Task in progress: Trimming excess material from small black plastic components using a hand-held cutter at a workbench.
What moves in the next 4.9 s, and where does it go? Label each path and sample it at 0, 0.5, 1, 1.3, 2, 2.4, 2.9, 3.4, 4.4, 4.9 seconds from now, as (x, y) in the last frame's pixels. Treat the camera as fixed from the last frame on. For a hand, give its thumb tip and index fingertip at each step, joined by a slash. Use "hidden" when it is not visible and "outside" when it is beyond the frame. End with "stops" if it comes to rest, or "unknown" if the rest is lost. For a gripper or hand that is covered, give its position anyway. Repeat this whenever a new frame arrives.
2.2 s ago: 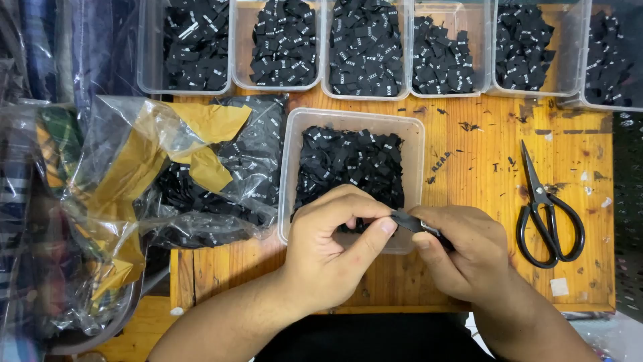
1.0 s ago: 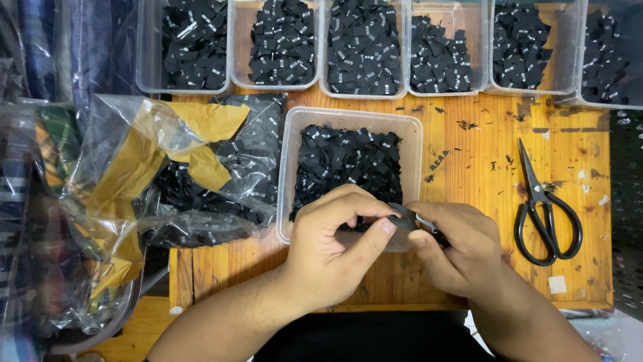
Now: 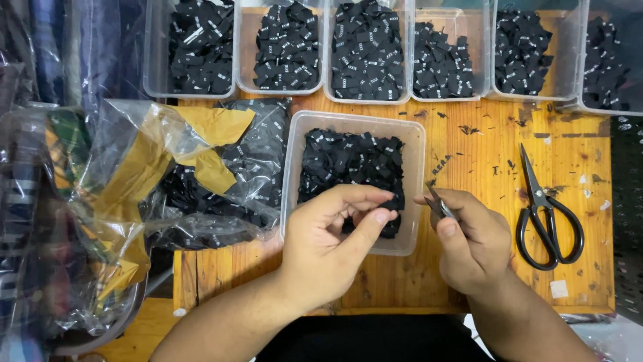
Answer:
small black thread snips: (442, 209) (447, 209) (451, 212) (449, 211) (451, 216) (431, 239) (451, 231) (467, 215) outside outside
black 7XL size label: (391, 204) (386, 216) (372, 195) (375, 194) (381, 201) (402, 229) (423, 207) (443, 191) hidden hidden
rectangular clear tub of black labels: (614, 58) (614, 58) (614, 58) (614, 58) (614, 58) (614, 58) (614, 58) (614, 58) (629, 54) (634, 52)
left hand: (387, 213)/(390, 197) (382, 215)/(388, 213) (369, 203)/(368, 195) (370, 205)/(359, 183) (376, 210)/(370, 196) (398, 229)/(392, 223) (397, 223)/(398, 220) (378, 196)/(375, 190) (380, 221)/(381, 198) (377, 214)/(376, 194)
right hand: (445, 219)/(425, 194) (455, 221)/(428, 199) (458, 224)/(430, 200) (457, 222)/(427, 200) (427, 230)/(425, 200) (402, 242)/(395, 228) (415, 227)/(426, 234) (433, 208)/(443, 224) (627, 104)/(618, 114) (642, 87)/(641, 100)

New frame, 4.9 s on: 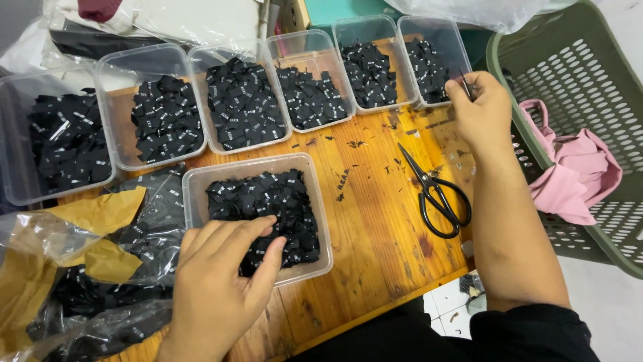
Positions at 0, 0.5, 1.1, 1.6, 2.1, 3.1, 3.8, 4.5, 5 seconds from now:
small black thread snips: (467, 88) (491, 86) (457, 121) (347, 195) (352, 201) (334, 218) (342, 215) stops
rectangular clear tub of black labels: (436, 59) (441, 59) (382, 89) stops
left hand: (280, 241)/(274, 224) (257, 229)/(254, 220) (234, 214)/(241, 208) (227, 208)/(226, 196) (246, 218)/(249, 214) (260, 233)/(264, 234) (233, 205)/(241, 200) (238, 210)/(250, 188) (261, 212)/(260, 208)
right hand: (451, 82)/(455, 90) (478, 92)/(471, 97) (436, 115)/(434, 113) (327, 207)/(322, 192) (329, 209)/(325, 172) (317, 231)/(306, 193) (321, 224)/(313, 193) stops

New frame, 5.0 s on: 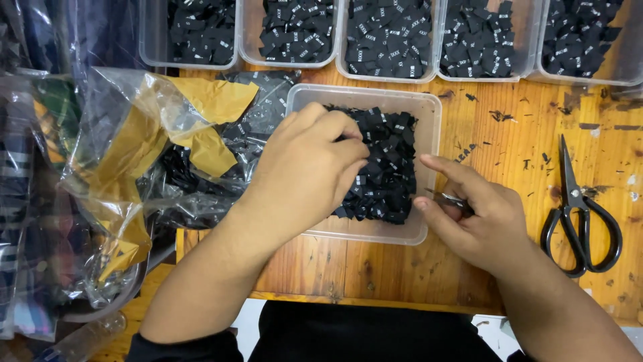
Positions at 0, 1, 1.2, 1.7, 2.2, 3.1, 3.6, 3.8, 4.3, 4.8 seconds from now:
small black thread snips: (452, 201) (475, 197) (456, 211) (442, 217) (442, 219) (444, 222) stops
small black size label: hidden (381, 180) (405, 202) (410, 207) (411, 208) (416, 210) stops
left hand: (362, 162)/(363, 156) (381, 192)/(385, 172) (404, 206)/(412, 196) (405, 210)/(422, 198) (407, 213)/(421, 206) (415, 215)/(425, 211) stops
right hand: (419, 200)/(425, 160) (490, 205)/(445, 169) (446, 225)/(430, 183) (437, 234)/(422, 200) (436, 234)/(422, 200) (439, 237)/(422, 202) (440, 236)/(425, 203) (439, 238)/(423, 202) (439, 238)/(422, 204) (441, 237)/(422, 207)

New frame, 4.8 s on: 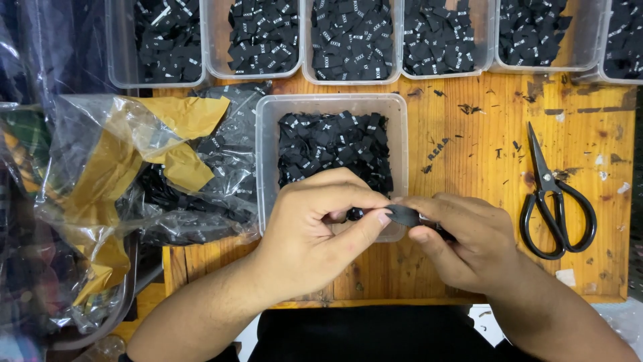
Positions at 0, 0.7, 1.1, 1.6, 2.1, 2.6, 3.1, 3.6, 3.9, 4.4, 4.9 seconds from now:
small black thread snips: (418, 219) (417, 219) (416, 223) (434, 217) (472, 193) (469, 195) (427, 209) (420, 206) (419, 209) (418, 218) (416, 218)
small black size label: (387, 211) (387, 213) (386, 217) (387, 214) (354, 207) (364, 205) (379, 190) (379, 190) (383, 197) (386, 207) (386, 210)
left hand: (386, 213)/(395, 209) (387, 218)/(396, 212) (386, 219)/(398, 213) (386, 216)/(394, 214) (370, 208)/(357, 199) (363, 207)/(387, 196) (377, 202)/(383, 180) (373, 194)/(375, 186) (377, 202)/(380, 196) (382, 212)/(386, 207) (383, 214)/(383, 212)
right hand: (414, 233)/(395, 205) (412, 232)/(396, 208) (411, 238)/(395, 207) (429, 230)/(408, 204) (474, 208)/(457, 168) (471, 207)/(453, 167) (419, 225)/(410, 185) (415, 220)/(403, 188) (413, 223)/(403, 188) (410, 231)/(399, 194) (410, 232)/(398, 196)

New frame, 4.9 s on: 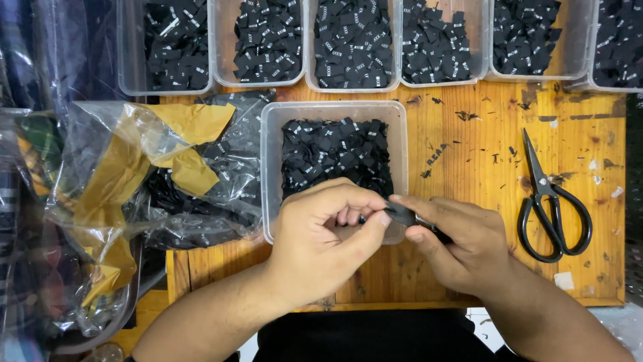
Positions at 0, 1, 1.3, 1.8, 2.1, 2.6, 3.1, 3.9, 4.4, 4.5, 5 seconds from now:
small black thread snips: (416, 220) (416, 222) (416, 224) (415, 225) (415, 225) (416, 225) (423, 224) (453, 208) (454, 202) stops
small black size label: (387, 211) (388, 212) (387, 214) (387, 218) (387, 218) (388, 218) (392, 219) (210, 82) hidden hidden hidden
left hand: (384, 215)/(384, 214) (385, 216)/(387, 212) (384, 217)/(386, 213) (384, 221)/(386, 222) (386, 221)/(385, 224) (386, 222)/(387, 223) (390, 221)/(391, 224) (205, 90)/(200, 83) (159, 79)/(172, 56) (164, 82)/(175, 55) (211, 90)/(198, 60)
right hand: (410, 234)/(398, 199) (411, 236)/(396, 205) (410, 238)/(398, 203) (408, 240)/(397, 204) (407, 240)/(397, 205) (410, 239)/(399, 205) (416, 237)/(403, 206) (444, 215)/(437, 183) (445, 207)/(441, 170) stops

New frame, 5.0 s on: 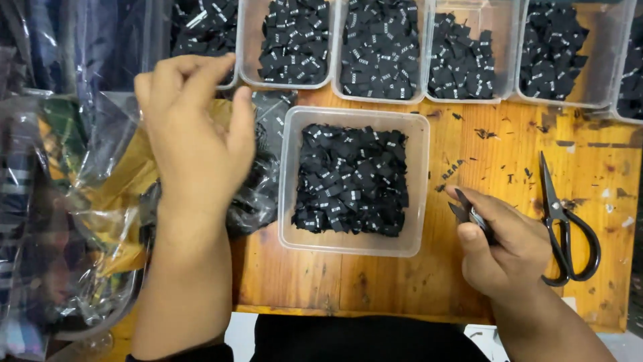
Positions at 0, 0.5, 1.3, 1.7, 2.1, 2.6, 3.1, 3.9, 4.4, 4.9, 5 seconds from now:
small black thread snips: (475, 217) (476, 220) (474, 219) (475, 221) (440, 235) (434, 233) stops
small black size label: hidden hidden (368, 194) (374, 189) (396, 203) (399, 207) (402, 217) (402, 220) (405, 223) stops
left hand: (239, 88)/(229, 57) (321, 192)/(320, 196) (367, 194)/(364, 193) (370, 197)/(373, 199) (389, 207)/(396, 209) (392, 214)/(406, 194) (396, 223)/(414, 204) (397, 225)/(410, 210) (398, 229)/(416, 214) (402, 231)/(420, 214) (404, 233)/(421, 214)
right hand: (464, 225)/(462, 189) (465, 227)/(464, 191) (465, 230)/(461, 193) (463, 232)/(461, 195) (433, 251)/(419, 213) (430, 246)/(416, 212) (431, 245)/(417, 209) (431, 246)/(415, 214) stops

